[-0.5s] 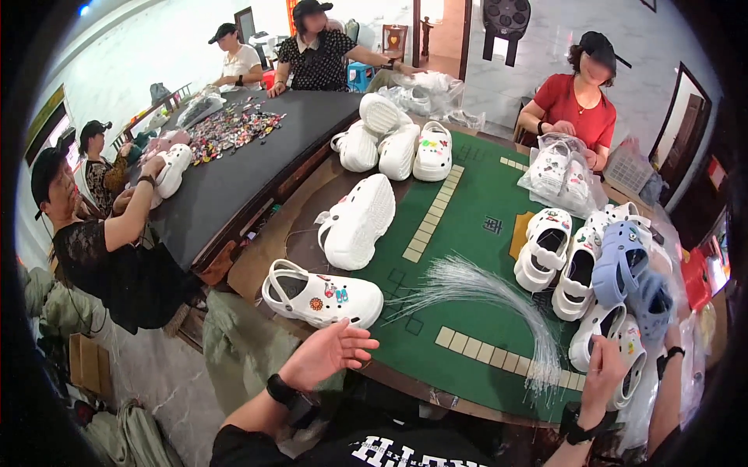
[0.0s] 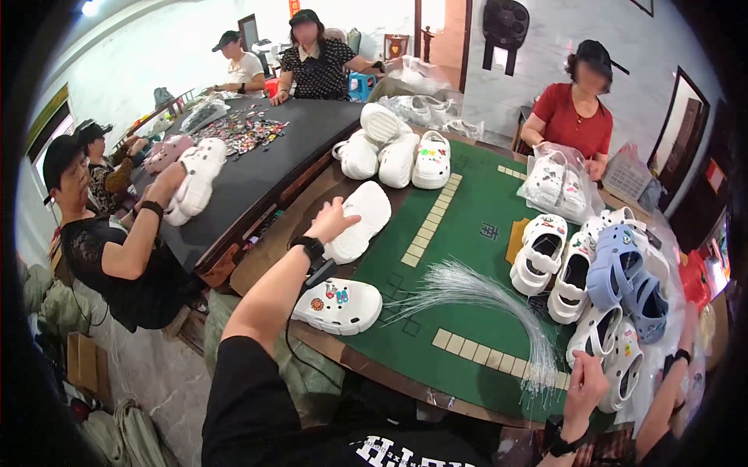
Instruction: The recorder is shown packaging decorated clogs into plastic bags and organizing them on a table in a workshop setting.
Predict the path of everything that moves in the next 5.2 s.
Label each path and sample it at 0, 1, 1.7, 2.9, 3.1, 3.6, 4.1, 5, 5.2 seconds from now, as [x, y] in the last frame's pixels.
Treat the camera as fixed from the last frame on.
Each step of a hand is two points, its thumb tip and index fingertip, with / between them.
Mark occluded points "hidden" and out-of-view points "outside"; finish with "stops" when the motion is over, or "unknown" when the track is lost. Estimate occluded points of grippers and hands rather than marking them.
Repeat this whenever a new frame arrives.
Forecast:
white clog with pink and red charms: [359, 221] [377, 244] [377, 252] hidden hidden [428, 319] [420, 317] [396, 367] [396, 367]
white clog with basketball and blue charms: [335, 306] [335, 306] [343, 308] hidden hidden [449, 383] stops
clear printed plastic slipper bag: hidden hidden hidden hidden hidden [409, 329] [417, 332] [439, 339] [461, 327]
left hand: [359, 222]/[341, 202] [361, 240]/[382, 224] [335, 298]/[335, 269] [484, 299]/[497, 288] [455, 323]/[465, 312] [397, 370]/[392, 344] [399, 387]/[405, 370] [439, 390]/[412, 340] [434, 387]/[411, 344]
right hand: [581, 361]/[579, 356] [561, 373]/[559, 369] [540, 371]/[539, 367] [482, 378]/[488, 387] [479, 376]/[486, 384] [505, 380]/[504, 379] [435, 346]/[451, 331] [481, 356]/[490, 351] [526, 352]/[530, 351]

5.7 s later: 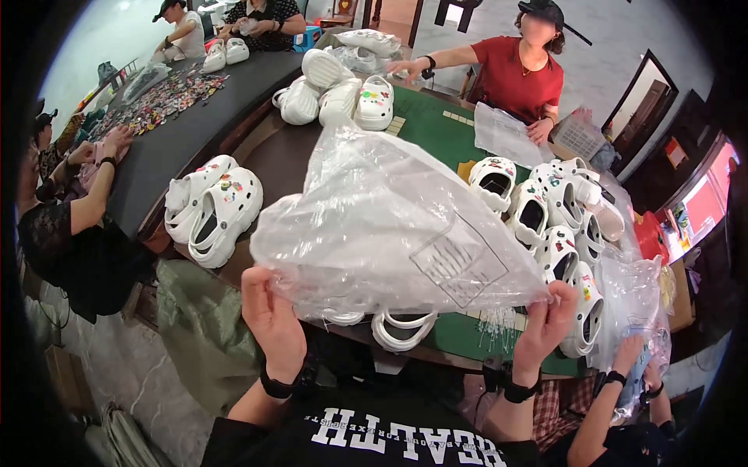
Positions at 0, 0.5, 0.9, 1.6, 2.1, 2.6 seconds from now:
clear printed plastic slipper bag: [392, 233] [365, 252] [362, 244] [407, 277] [428, 230] [434, 212]
left hand: [283, 281]/[270, 268] [273, 303]/[257, 256] [261, 301]/[253, 267] [271, 271]/[267, 263] [344, 258]/[342, 214] [337, 257]/[340, 262]
right hand: [540, 293]/[543, 291] [512, 295]/[503, 283] [513, 286]/[509, 292] [511, 264]/[509, 278] [542, 251]/[540, 249] [546, 255]/[542, 249]

